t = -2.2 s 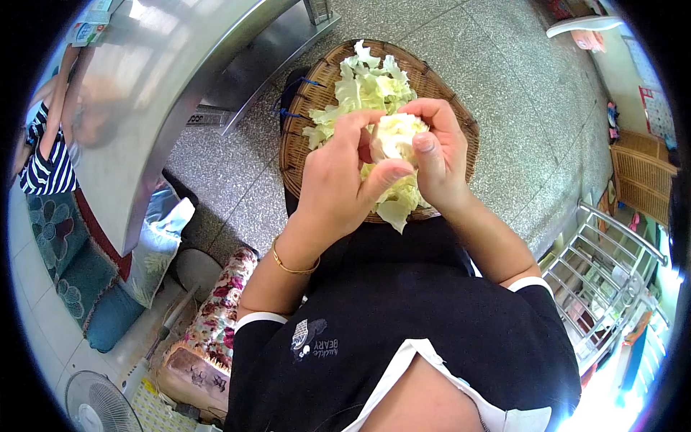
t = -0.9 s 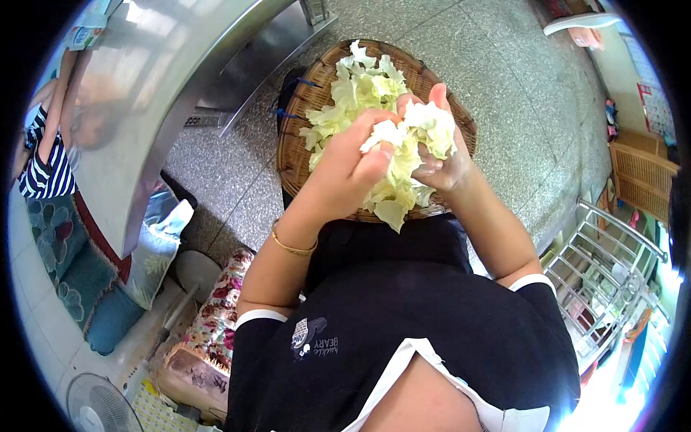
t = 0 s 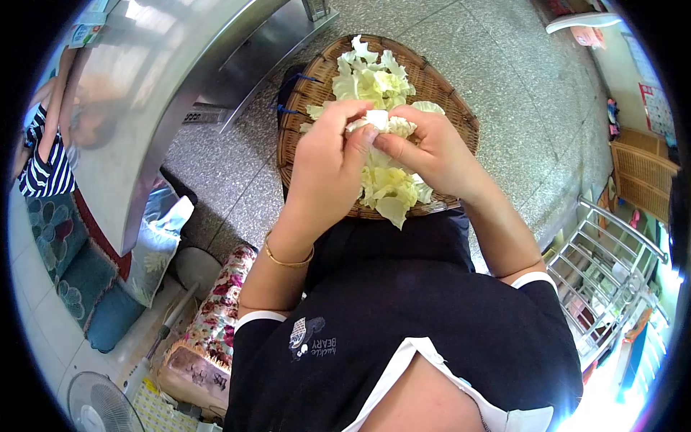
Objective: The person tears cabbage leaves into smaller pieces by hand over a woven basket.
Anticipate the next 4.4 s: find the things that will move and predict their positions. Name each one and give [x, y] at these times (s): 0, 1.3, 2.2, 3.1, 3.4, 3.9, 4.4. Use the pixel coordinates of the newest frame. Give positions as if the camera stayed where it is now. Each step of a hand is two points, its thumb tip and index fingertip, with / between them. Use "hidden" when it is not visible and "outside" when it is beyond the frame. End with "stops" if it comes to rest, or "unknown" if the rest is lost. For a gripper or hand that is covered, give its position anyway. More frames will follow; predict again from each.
pale cabbage heart: [383, 125] [416, 125] [413, 142] hidden hidden [410, 124] [399, 128]
left hand: [370, 127]/[367, 109] [362, 146]/[359, 129] [344, 166]/[338, 161] [374, 140]/[373, 133] [371, 137]/[369, 130] [342, 143]/[335, 127] [390, 149]/[389, 119]
right hand: [378, 140]/[375, 133] [412, 137]/[398, 100] [390, 137]/[390, 129] [384, 139]/[386, 129] [390, 139]/[389, 129] [411, 134]/[392, 102] [401, 140]/[397, 120]

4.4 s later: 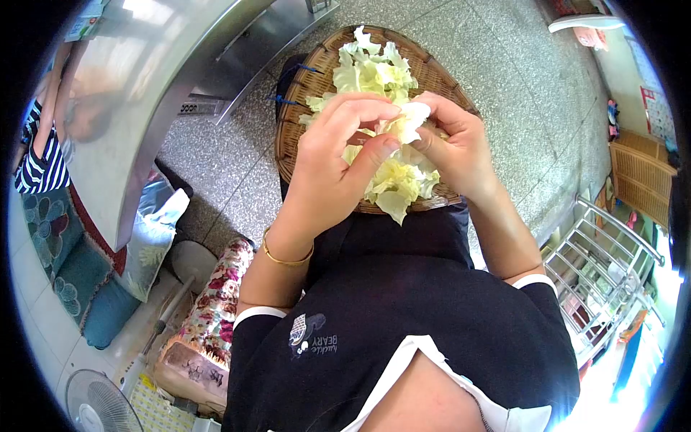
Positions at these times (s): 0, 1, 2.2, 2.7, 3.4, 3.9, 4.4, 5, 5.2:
pale cabbage heart: [404, 121] [416, 140] [385, 146] [385, 147] [419, 144] [372, 123] [380, 115] [386, 117] [388, 108]
left hand: [394, 142]/[394, 111] [383, 140]/[383, 129] [375, 126]/[377, 133] [379, 130]/[369, 131] [368, 184]/[367, 150] [389, 130]/[376, 102] [377, 118]/[368, 93] [365, 100]/[382, 107] [347, 85]/[366, 84]
right hand: [406, 133]/[401, 112] [393, 142]/[395, 128] [392, 132]/[380, 143] [391, 114]/[364, 142] [451, 82]/[403, 100] [440, 84]/[414, 82] [376, 139]/[381, 106] [385, 124]/[389, 123] [398, 101]/[399, 101]

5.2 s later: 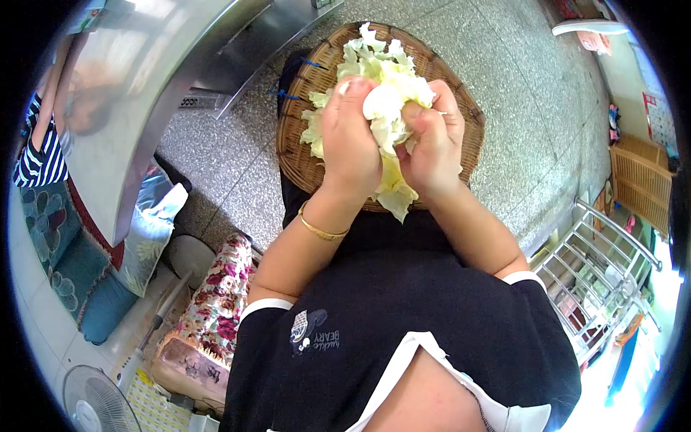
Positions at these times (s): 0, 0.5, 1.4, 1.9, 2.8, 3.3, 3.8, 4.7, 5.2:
pale cabbage heart: [395, 106] [398, 115] [397, 108] [322, 85] [371, 118] [367, 129] hidden hidden hidden
left hand: [353, 81]/[373, 81] [388, 142]/[380, 114] [391, 128]/[389, 98] [306, 89]/[316, 63] [373, 126]/[366, 105] [351, 120]/[374, 110] [337, 154]/[326, 117] [356, 107]/[349, 106] [380, 75]/[380, 69]
right hand: [405, 99]/[406, 99] [403, 115]/[404, 117] [400, 120]/[393, 113] [432, 150]/[424, 136] [377, 141]/[371, 119] [394, 137]/[369, 122] [456, 128]/[448, 106] [421, 125]/[424, 113] [505, 170]/[502, 169]

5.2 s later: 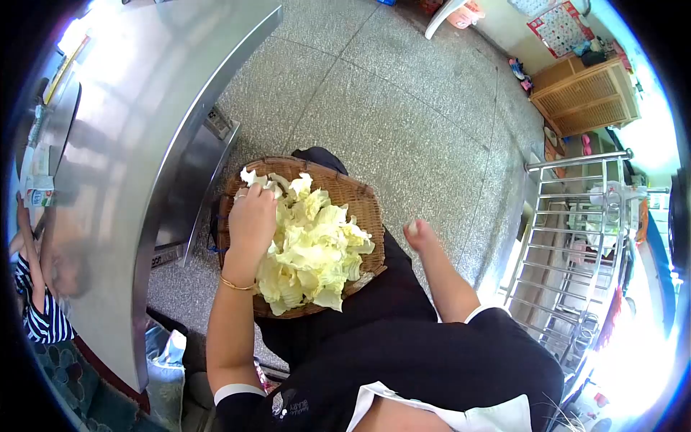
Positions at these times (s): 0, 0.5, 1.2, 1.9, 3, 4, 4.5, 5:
cabbage leaf strip with white rib: hidden hidden [271, 211] [276, 236] [288, 239] [289, 250] [264, 263] hidden
left hand: [272, 204]/[270, 198] [266, 196]/[269, 188] [259, 216]/[266, 214] [271, 252]/[265, 252] [283, 256]/[279, 252] [281, 262]/[278, 260] [266, 264]/[272, 259] [261, 215]/[255, 209]
right hand: [432, 200]/[429, 201] [494, 54]/[487, 49] [335, 172]/[322, 161] [278, 243]/[272, 231] [291, 251]/[279, 238] [288, 267]/[283, 250] [310, 274]/[305, 263] [310, 249]/[309, 228]

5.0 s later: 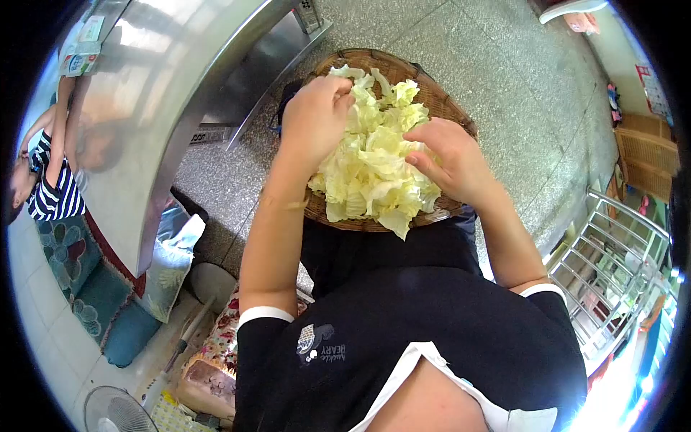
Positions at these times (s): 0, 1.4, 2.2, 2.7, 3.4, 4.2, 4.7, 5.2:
curled pale cabbage leaf piece: hidden [371, 127] [386, 134] [383, 133] hidden hidden hidden hidden
white cabbage leaf piece: hidden [327, 86] [327, 86] [327, 86] [334, 85] [388, 120] [406, 139] [393, 142]
left hand: [357, 106]/[351, 98] [362, 141]/[355, 135] [375, 149]/[369, 144] [369, 143]/[361, 133] [341, 123]/[345, 114] [372, 142]/[365, 135] [389, 163]/[383, 160] [376, 155]/[376, 158]
right hand: [407, 161]/[411, 138] [375, 130]/[369, 123] [385, 148]/[374, 127] [384, 151]/[370, 113] [412, 150]/[405, 125] [384, 136]/[375, 132] [395, 153]/[389, 152] [399, 141]/[392, 134]

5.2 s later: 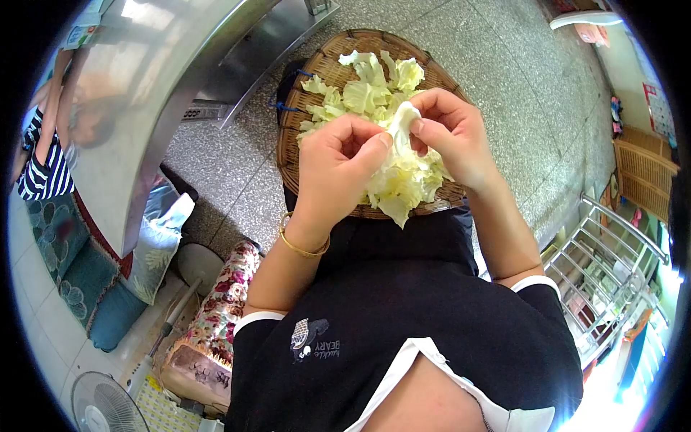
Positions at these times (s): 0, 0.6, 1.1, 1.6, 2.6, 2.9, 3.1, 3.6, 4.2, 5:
white cabbage leaf piece: [403, 125] [403, 138] [447, 106] hidden hidden hidden hidden hidden hidden hidden
pale green cabbage leaf piece: [364, 65] [364, 65] [364, 65] [370, 58] [403, 135] [406, 137] [408, 138] [405, 123] [414, 124] [374, 126]
left hand: [385, 137]/[384, 141] [396, 145]/[392, 144] [376, 130]/[370, 129] [359, 58]/[351, 55] [401, 147]/[391, 136] [406, 149]/[394, 127] [406, 146]/[395, 131] [396, 130]/[390, 110] [393, 130]/[392, 129] [375, 116]/[377, 106]
right hand: [411, 124]/[404, 116] [403, 130]/[396, 132] [450, 103]/[442, 94] [424, 109]/[412, 94] [404, 138]/[397, 135] [410, 135]/[402, 139] [413, 134]/[405, 138] [406, 132]/[398, 125] [401, 129]/[397, 124] [387, 131]/[379, 102]

